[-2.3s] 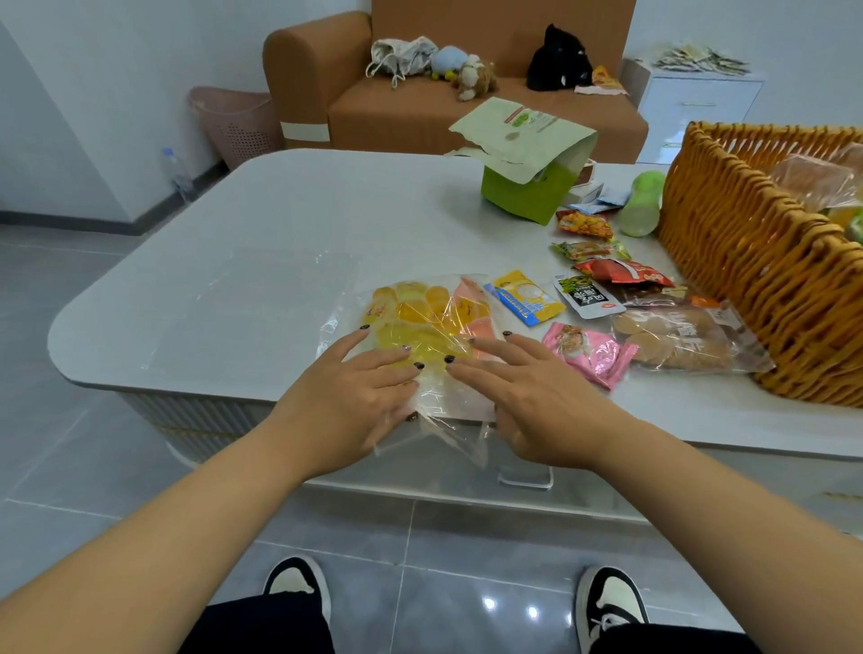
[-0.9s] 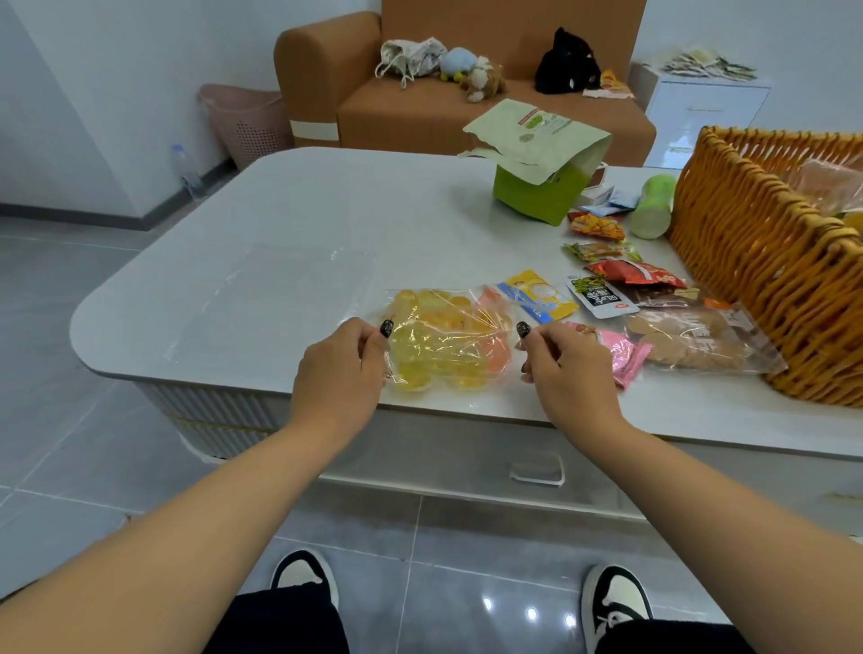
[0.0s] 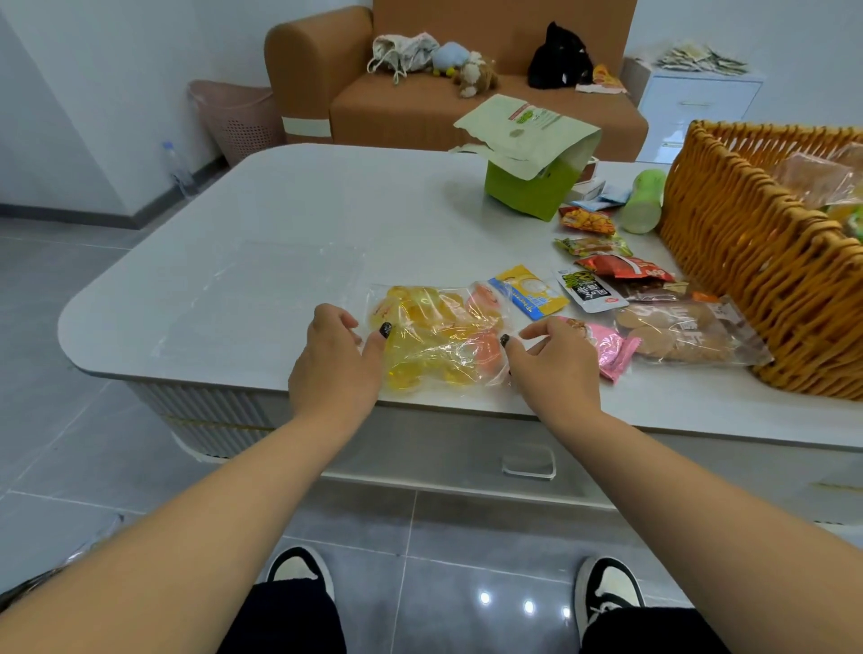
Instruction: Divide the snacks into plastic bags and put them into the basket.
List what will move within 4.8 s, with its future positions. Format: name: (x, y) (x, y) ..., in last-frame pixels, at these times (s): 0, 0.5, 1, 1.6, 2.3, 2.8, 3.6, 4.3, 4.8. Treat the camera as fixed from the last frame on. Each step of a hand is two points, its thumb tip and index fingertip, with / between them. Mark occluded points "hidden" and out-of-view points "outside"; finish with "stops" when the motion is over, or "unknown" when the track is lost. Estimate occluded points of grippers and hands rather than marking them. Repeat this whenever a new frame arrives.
clear bag of yellow jelly cups: (440, 336) (445, 331) (436, 329) (437, 328) (441, 338) (458, 317) (484, 356) (478, 349) (459, 334)
left hand: (377, 328)/(350, 322) (426, 369)/(420, 321) (423, 381)/(411, 315) (427, 355)/(388, 305) (466, 296)/(413, 311) (462, 298)/(432, 290) (495, 324)/(429, 288) (434, 348)/(474, 299) (486, 387)/(474, 344)
right hand: (510, 334)/(519, 333) (522, 340)/(522, 338) (437, 385)/(468, 320) (449, 385)/(489, 299) (511, 344)/(498, 331) (541, 309)/(555, 341) (514, 310)/(510, 316) (525, 320)/(526, 332) (527, 330)/(508, 321)

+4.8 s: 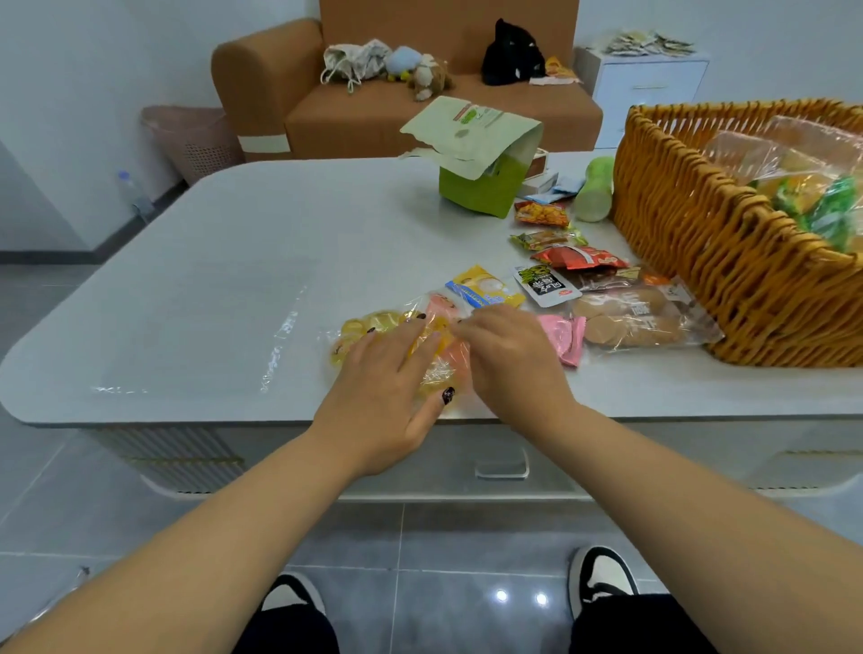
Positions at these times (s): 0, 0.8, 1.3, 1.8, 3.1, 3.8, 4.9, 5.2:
clear bag of yellow jelly cups: (411, 344) (424, 358) (412, 387) (421, 423) outside outside outside outside
left hand: (441, 395)/(430, 351) (446, 352)/(431, 308) (430, 362)/(373, 356) (451, 387)/(379, 392) (807, 221)/(812, 175) outside (856, 210)/(861, 146) (855, 209)/(859, 147)
right hand: (478, 333)/(459, 325) (465, 351)/(464, 324) (471, 366)/(485, 386) (441, 386)/(448, 400) outside outside outside outside/(842, 198)

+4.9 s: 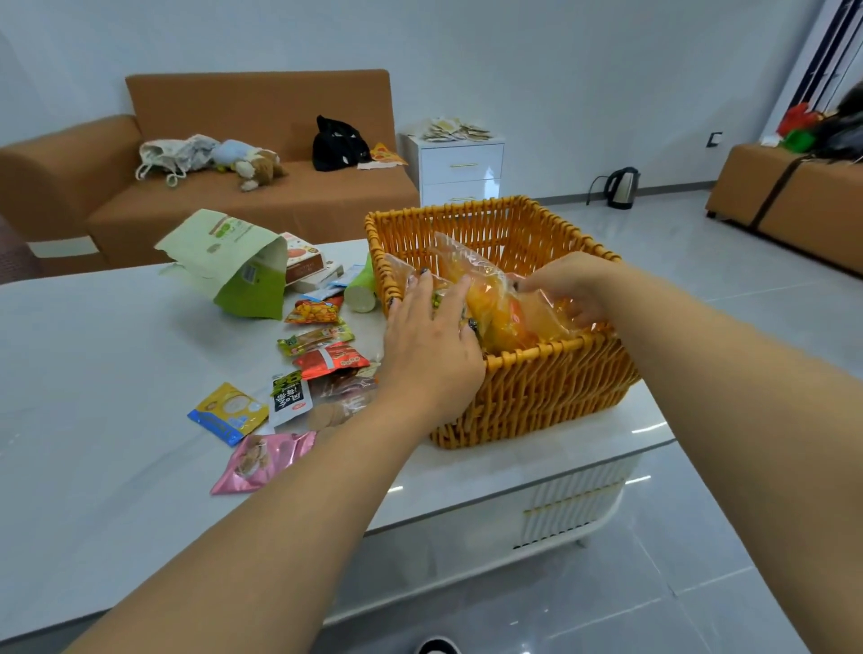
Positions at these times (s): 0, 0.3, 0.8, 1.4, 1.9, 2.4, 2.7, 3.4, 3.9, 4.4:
clear bag of yellow jelly cups: (546, 314) (542, 313) (537, 323) (523, 308) (523, 308) hidden hidden hidden hidden hidden
clear plastic bag with white lettering: outside outside outside outside outside (5, 488) (125, 479) (259, 556) (198, 397) (192, 448)
left hand: (467, 318)/(465, 265) (465, 318)/(464, 265) (472, 322)/(451, 267) (100, 551)/(129, 495) outside outside outside/(24, 610) (13, 583)/(13, 485) outside outside/(16, 505)
right hand: (514, 289)/(541, 279) (509, 268)/(511, 287) (508, 272)/(505, 295) (242, 520)/(293, 421) outside/(55, 567) outside/(65, 553) (101, 517)/(169, 509) (163, 555)/(103, 551) (191, 430)/(203, 378) (88, 510)/(139, 475)

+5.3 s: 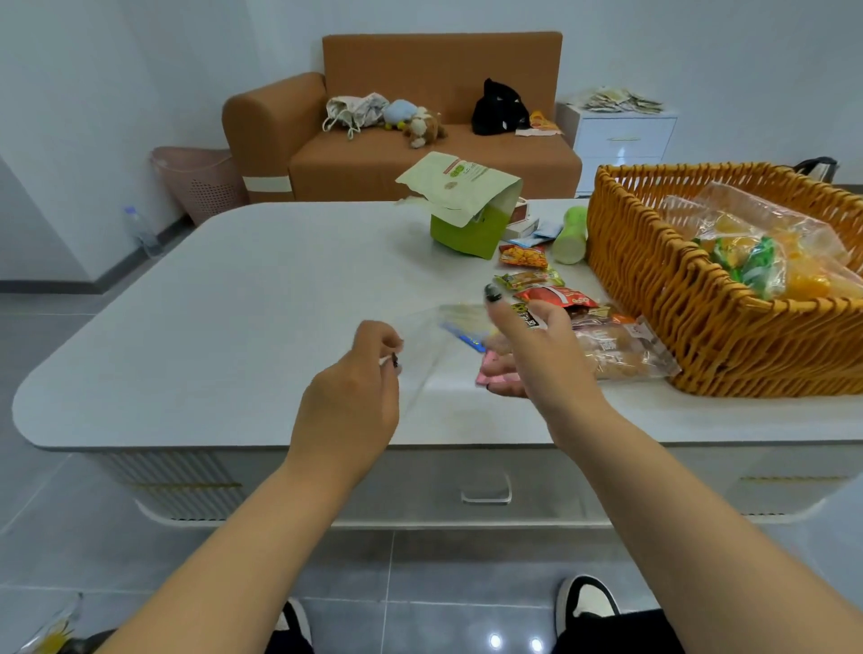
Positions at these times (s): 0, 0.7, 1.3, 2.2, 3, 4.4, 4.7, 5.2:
clear plastic bag with white lettering: (438, 344) (348, 252) (394, 342) (384, 352) (370, 335) (361, 345) (370, 346) (379, 340)
clear pack of round hawthorn slices: (623, 351) (623, 351) (623, 351) (623, 351) (592, 350) (560, 355) (577, 343) (485, 431)
left hand: (387, 356)/(394, 341) (320, 305)/(345, 289) (362, 393)/(405, 359) (348, 381)/(363, 334) (343, 377)/(347, 315) (350, 404)/(354, 333) (375, 406)/(365, 332) (389, 401)/(375, 330)
right hand: (484, 294)/(517, 301) (422, 334)/(436, 289) (446, 391)/(431, 392) (446, 370)/(416, 363) (538, 355)/(576, 326) (573, 353)/(597, 356) (580, 339)/(588, 329) (469, 386)/(449, 389)

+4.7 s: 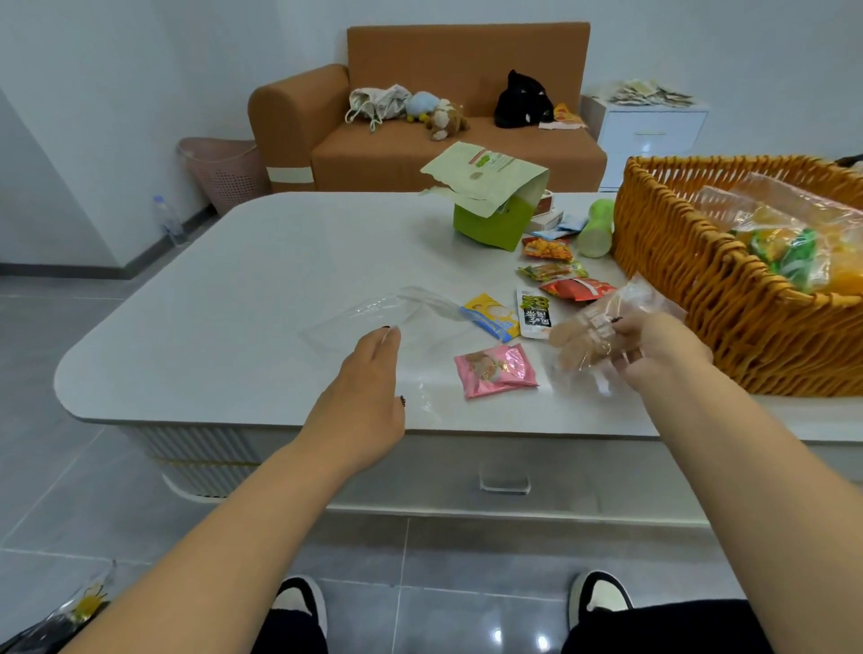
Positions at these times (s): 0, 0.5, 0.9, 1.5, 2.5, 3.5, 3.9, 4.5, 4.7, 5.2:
clear plastic bag with white lettering: (398, 330) (407, 324) (408, 291) (458, 305) (469, 366) (524, 365) (402, 326) (404, 304) (377, 309) (392, 305)
clear pack of round hawthorn slices: (604, 334) (516, 414) (489, 378) (506, 341) (472, 380) (461, 358) (383, 342) (387, 311) (360, 310) (373, 311)
red and orange cartoon snack packet: (547, 248) (547, 248) (547, 248) (547, 248) (547, 248) (547, 248) (547, 248) (547, 248) (528, 243) (548, 237)
left hand: (401, 390)/(393, 317) (415, 385)/(402, 315) (408, 383)/(430, 313) (519, 444)/(547, 395) (428, 369)/(431, 333) (450, 338)/(455, 315) (368, 316)/(379, 323) (373, 304)/(383, 313) (342, 308)/(354, 312) (353, 292)/(354, 302)
right hand: (607, 331)/(615, 322) (498, 370)/(478, 374) (501, 362)/(496, 351) (514, 337)/(514, 329) (482, 371)/(471, 356) (515, 330)/(506, 336) (615, 312)/(607, 301) (531, 250)/(554, 223) (498, 254)/(519, 230) (554, 243)/(554, 253)

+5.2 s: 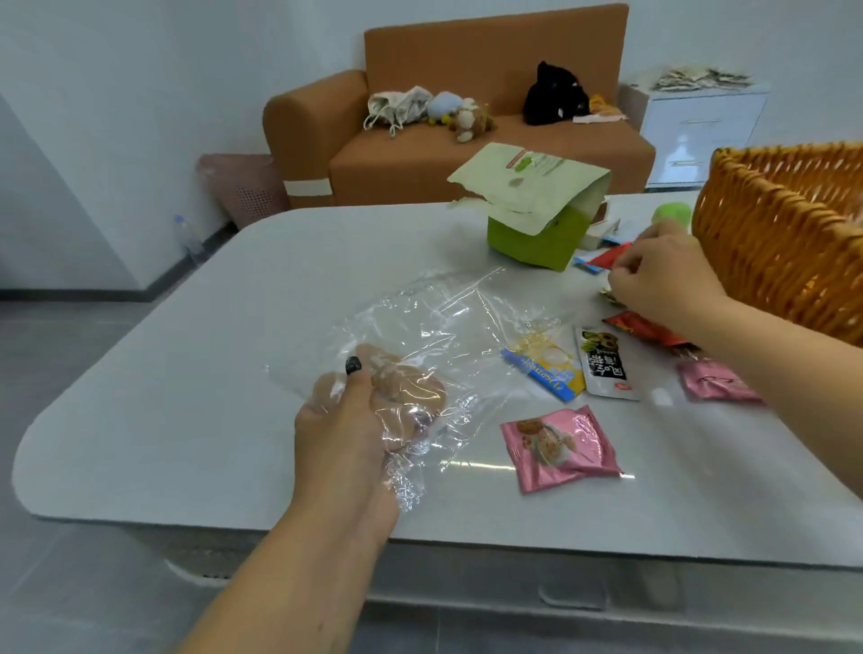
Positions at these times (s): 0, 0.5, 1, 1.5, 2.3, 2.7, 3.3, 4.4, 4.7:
clear plastic bag with white lettering: (418, 364) (440, 356) (438, 336) (430, 357) (584, 512) (537, 466) (518, 497) (526, 479) (527, 470)
clear pack of round hawthorn slices: (391, 398) (408, 398) (405, 398) (379, 403) (488, 553) (456, 492) (429, 512) (411, 515) (413, 517)
red and orange cartoon snack packet: (614, 256) (658, 306) (646, 362) (706, 394) (568, 420) (567, 409) (577, 449) (541, 501) (518, 455)
left hand: (366, 353)/(368, 359) (389, 357)/(396, 361) (381, 358)/(391, 369) (362, 370)/(350, 360) (478, 459)/(493, 431) (433, 411)/(458, 408) (411, 427)/(447, 407) (418, 431)/(445, 393) (421, 407)/(454, 422)
right hand: (625, 266)/(624, 278) (640, 321)/(657, 322) (648, 417)/(646, 429) (778, 402)/(807, 389) (652, 429)/(598, 411) (631, 436)/(614, 403) (619, 479)/(560, 437) (640, 527)/(551, 486) (607, 525)/(555, 441)

